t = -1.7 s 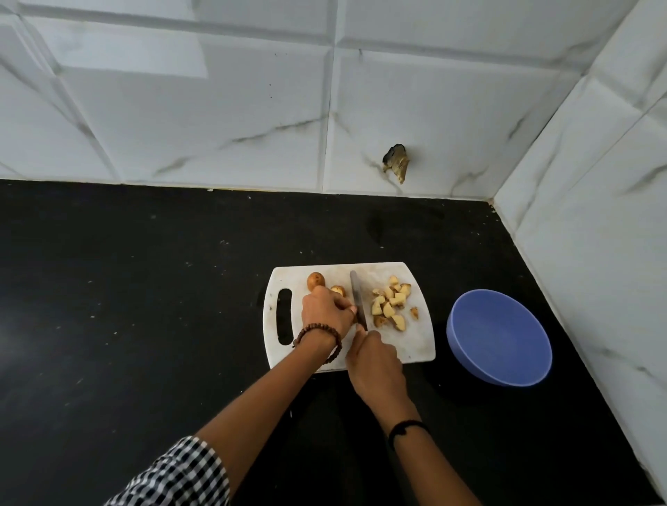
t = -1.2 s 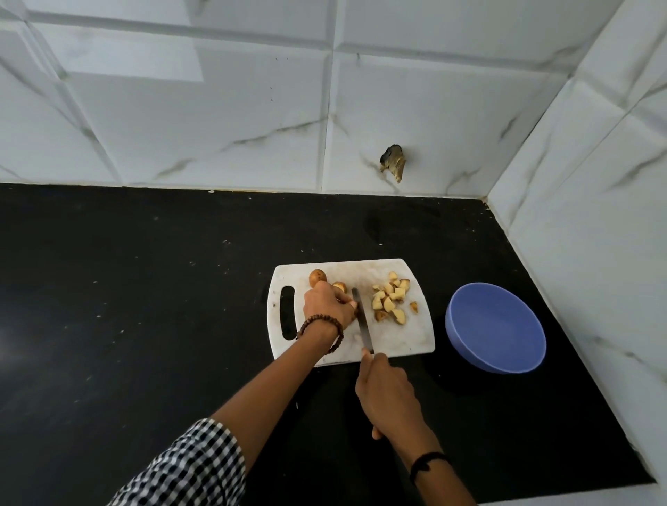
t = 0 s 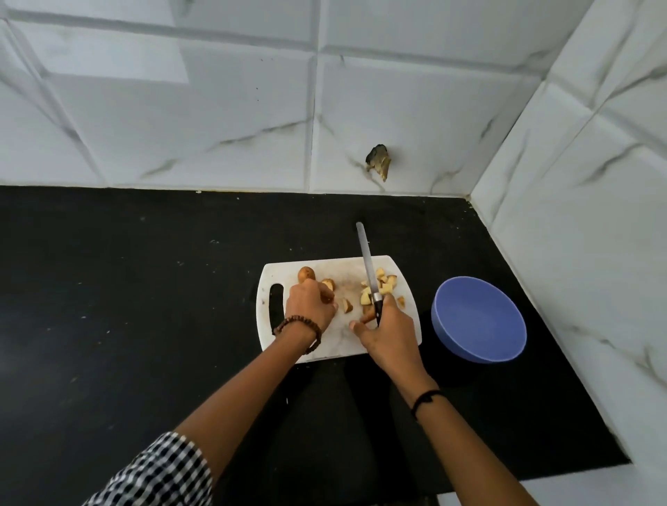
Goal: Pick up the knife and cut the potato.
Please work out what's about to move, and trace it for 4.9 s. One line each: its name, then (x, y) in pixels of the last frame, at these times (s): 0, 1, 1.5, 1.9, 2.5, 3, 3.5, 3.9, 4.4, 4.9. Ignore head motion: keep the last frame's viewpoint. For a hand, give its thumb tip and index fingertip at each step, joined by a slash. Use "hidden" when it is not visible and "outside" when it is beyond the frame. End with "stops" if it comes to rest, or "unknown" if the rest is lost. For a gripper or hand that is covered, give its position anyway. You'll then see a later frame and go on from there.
knife with black handle: (373, 282) (351, 257) (348, 271) (343, 306) (333, 310) (335, 326) (352, 350) (362, 330) (363, 315) (364, 313)
cut potato chunk: (327, 285) (328, 284) (331, 303) (329, 305) (331, 303) (331, 303) (331, 303) (335, 307) (338, 305) (344, 307)
left hand: (335, 302)/(330, 294) (328, 289)/(331, 274) (329, 304)/(332, 294) (329, 299)/(330, 293) (325, 301)/(330, 293) (321, 302)/(327, 297) (325, 303)/(327, 291) (335, 305)/(333, 295) (335, 303)/(342, 294) (351, 316)/(353, 310)
right hand: (351, 319)/(370, 297) (344, 286)/(352, 274) (340, 300)/(350, 283) (336, 308)/(340, 323) (326, 317)/(333, 328) (328, 333)/(334, 347) (348, 360)/(357, 374) (356, 338)/(358, 361) (356, 321)/(358, 345) (358, 320)/(358, 340)

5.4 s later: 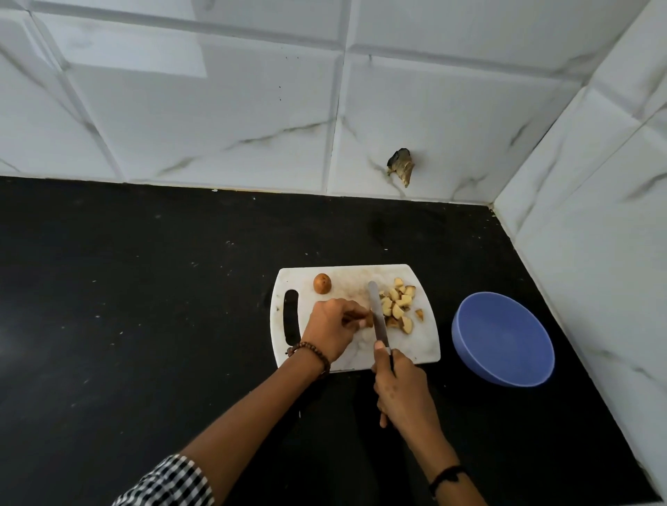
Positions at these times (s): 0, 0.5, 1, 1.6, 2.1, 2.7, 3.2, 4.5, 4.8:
knife with black handle: (381, 333) (378, 330) (377, 319) (378, 350) (405, 385) (390, 346) (378, 321) (378, 330) (371, 335)
small potato wedge: hidden hidden (348, 299) (348, 299) (348, 299) (348, 299) (349, 302) (354, 326) (356, 327)
left hand: (363, 320)/(369, 311) (366, 319)/(368, 310) (365, 319)/(369, 310) (366, 317)/(367, 309) (368, 318)/(369, 307) (352, 307)/(345, 283) (351, 300)/(352, 286) (355, 333)/(354, 310) (357, 326)/(357, 319)
right hand: (377, 341)/(373, 368) (374, 343)/(373, 364) (371, 324)/(373, 348) (372, 373)/(381, 376) (403, 391)/(405, 419) (389, 354)/(393, 373) (374, 330)/(376, 354) (373, 338)/(372, 362) (366, 342)/(366, 367)

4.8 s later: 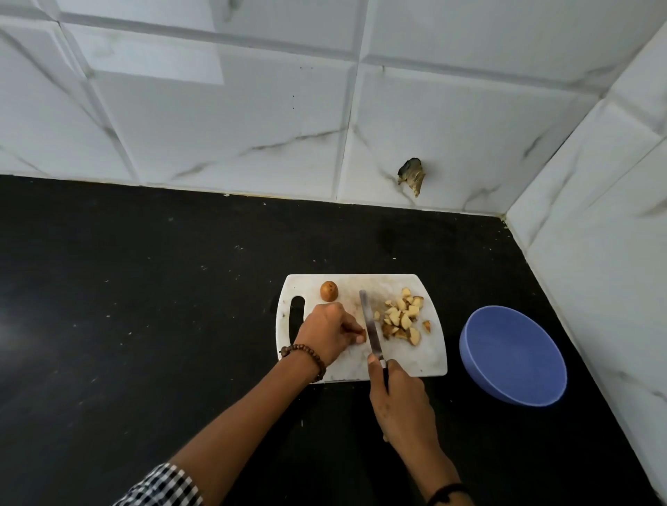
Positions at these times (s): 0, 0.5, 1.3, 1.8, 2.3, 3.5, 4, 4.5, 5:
knife with black handle: (376, 345) (371, 346) (370, 362) (385, 391) (394, 400) (384, 345) (372, 341) (363, 331) (359, 333)
small round brown potato: (328, 291) (328, 291) (328, 291) (328, 291) (328, 291) (330, 289) (348, 323) stops
left hand: (362, 335)/(363, 328) (358, 333)/(359, 328) (354, 331)/(356, 326) (358, 335)/(358, 330) (350, 326)/(357, 319) (338, 291)/(330, 278) (361, 334)/(353, 312) (350, 325)/(350, 315) (347, 323)/(347, 314)
right hand: (371, 352)/(370, 378) (367, 356)/(368, 375) (365, 379)/(375, 382) (382, 408)/(390, 417) (390, 408)/(395, 430) (381, 353)/(384, 367) (368, 348)/(368, 369) (357, 338)/(359, 360) (354, 344)/(363, 349)

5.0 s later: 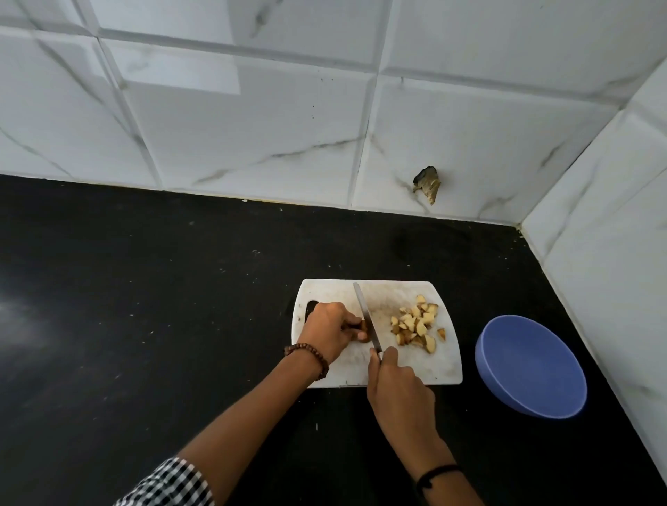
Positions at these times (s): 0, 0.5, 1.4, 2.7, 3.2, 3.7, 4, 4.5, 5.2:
knife with black handle: (374, 338) (373, 336) (376, 360) (404, 387) (403, 352) (400, 337) (378, 299) (368, 294) (366, 269)
small round brown potato: (363, 330) (364, 329) (365, 329) (364, 332) (364, 332) (365, 328) (367, 326) (353, 320) (340, 316)
left hand: (362, 328)/(361, 319) (359, 325)/(362, 322) (353, 323)/(359, 321) (350, 340)/(354, 325) (364, 341)/(360, 304) (372, 336)/(365, 310) (371, 332)/(368, 316) (354, 317)/(354, 307) (343, 318)/(339, 308)
right hand: (369, 349)/(377, 354) (366, 346)/(376, 352) (371, 382)/(381, 380) (399, 397)/(404, 416) (398, 362)/(401, 380) (385, 347)/(395, 358) (366, 335)/(381, 312) (352, 328)/(368, 311) (356, 294)/(367, 281)

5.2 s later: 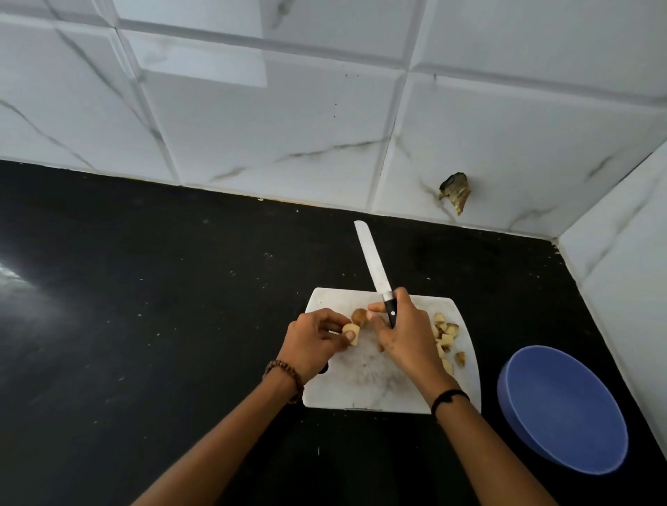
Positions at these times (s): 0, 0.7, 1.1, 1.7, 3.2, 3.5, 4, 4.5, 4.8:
knife with black handle: (382, 284) (413, 338) (408, 364) (401, 379) (406, 426) (413, 456) (432, 414) (418, 383) (408, 379)
small round brown potato: (351, 333) (382, 356) (387, 358) stops
left hand: (353, 336)/(350, 325) (383, 372)/(387, 352) (386, 358)/(389, 344) (391, 354)/(391, 346) (385, 357)/(387, 352) (379, 359)/(392, 335) (387, 360)/(387, 347) stops
right hand: (369, 309)/(382, 296) (396, 357)/(405, 352) (401, 374)/(400, 387) (393, 393)/(401, 390) (400, 455)/(407, 457) (404, 479)/(414, 483) (424, 427)/(427, 445) (410, 392)/(408, 412) (401, 385)/(398, 403)

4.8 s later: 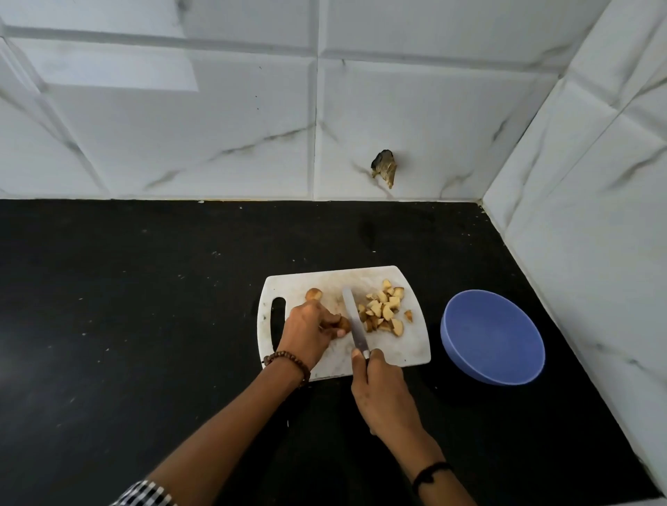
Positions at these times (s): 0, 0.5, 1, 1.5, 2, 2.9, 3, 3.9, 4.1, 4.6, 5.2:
knife with black handle: (361, 339) (357, 338) (356, 333) (354, 342) (369, 381) (360, 353) (359, 351) (354, 346) (351, 343) (351, 345) (363, 378)
right hand: (354, 345)/(354, 363) (351, 349)/(353, 362) (349, 359)/(358, 354) (351, 364)/(358, 356) (364, 406)/(372, 408) (354, 371)/(362, 376) (353, 368)/(361, 374) (347, 376)/(356, 367) (345, 368)/(353, 361) (346, 372)/(353, 366) (357, 405)/(366, 404)

